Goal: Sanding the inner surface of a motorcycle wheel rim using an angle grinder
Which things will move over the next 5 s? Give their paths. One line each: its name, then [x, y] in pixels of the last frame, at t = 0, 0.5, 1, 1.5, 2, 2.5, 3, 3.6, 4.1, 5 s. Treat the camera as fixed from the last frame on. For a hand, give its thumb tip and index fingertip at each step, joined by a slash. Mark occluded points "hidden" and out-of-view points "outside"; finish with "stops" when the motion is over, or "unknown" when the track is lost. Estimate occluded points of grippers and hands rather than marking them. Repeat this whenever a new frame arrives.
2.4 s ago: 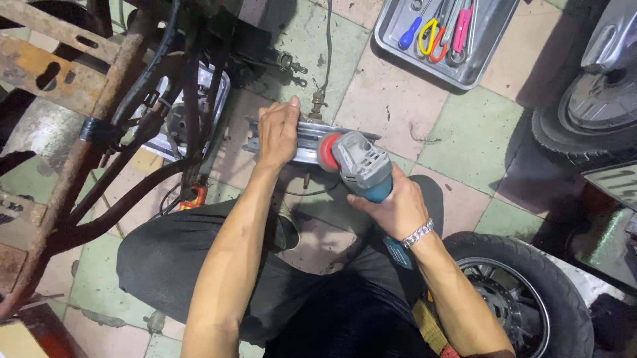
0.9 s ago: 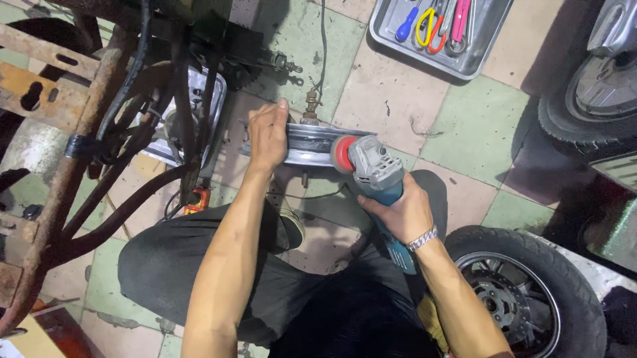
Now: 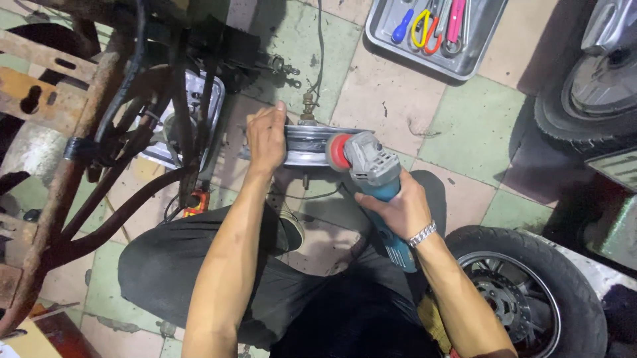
teal angle grinder with red brush: [379, 184] [387, 184] [413, 198] [417, 203] [391, 189] [383, 185] [378, 194] [387, 195] [374, 199] [362, 199]
silver motorcycle wheel rim: [307, 145] [308, 145] [296, 141] [305, 148] [293, 151] [300, 149] [297, 153] [294, 152] [291, 152] [289, 153]
left hand: [282, 104]/[287, 132] [281, 103]/[286, 131] [321, 151]/[316, 123] [297, 176]/[298, 132] [254, 109]/[255, 129] [274, 106]/[266, 132] [281, 107]/[276, 122] [276, 104]/[272, 127] [279, 105]/[275, 127] [279, 105]/[277, 129]
right hand: [349, 198]/[379, 175] [360, 197]/[391, 178] [380, 200]/[408, 184] [391, 204]/[408, 192] [364, 197]/[382, 178] [356, 195]/[374, 172] [349, 205]/[378, 181] [360, 207]/[394, 184] [345, 212]/[378, 187] [330, 213]/[365, 189]

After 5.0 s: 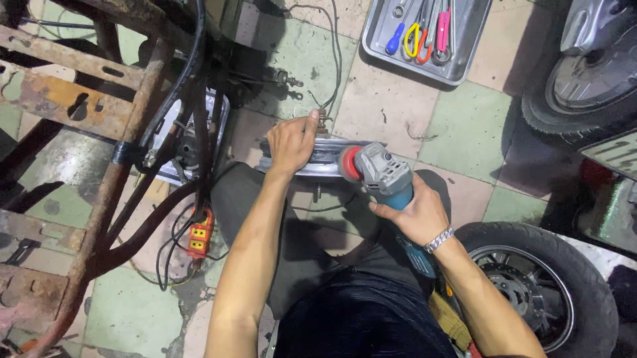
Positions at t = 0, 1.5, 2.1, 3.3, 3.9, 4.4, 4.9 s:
left hand: [313, 113]/[308, 136] [308, 112]/[305, 138] [302, 109]/[302, 139] [312, 113]/[306, 136] [301, 113]/[296, 136] stops
right hand: [369, 209]/[396, 185] [374, 209]/[400, 190] [360, 207]/[387, 185] [378, 198]/[398, 183] stops

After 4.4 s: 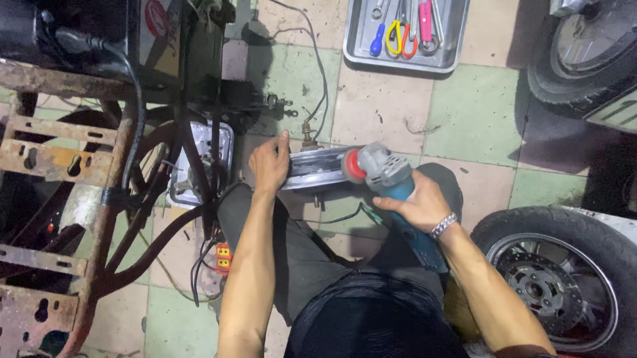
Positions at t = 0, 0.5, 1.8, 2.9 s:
teal angle grinder with red brush: [397, 190] [395, 187] [447, 212] [381, 193]
silver motorcycle wheel rim: [313, 168] [314, 168] [330, 168] [309, 170]
left hand: [283, 133]/[284, 154] [285, 133]/[287, 153] [326, 188]/[328, 155] [265, 152]/[277, 161]
right hand: [372, 200]/[393, 181] [371, 201]/[395, 181] [426, 207]/[444, 204] [351, 200]/[381, 180]

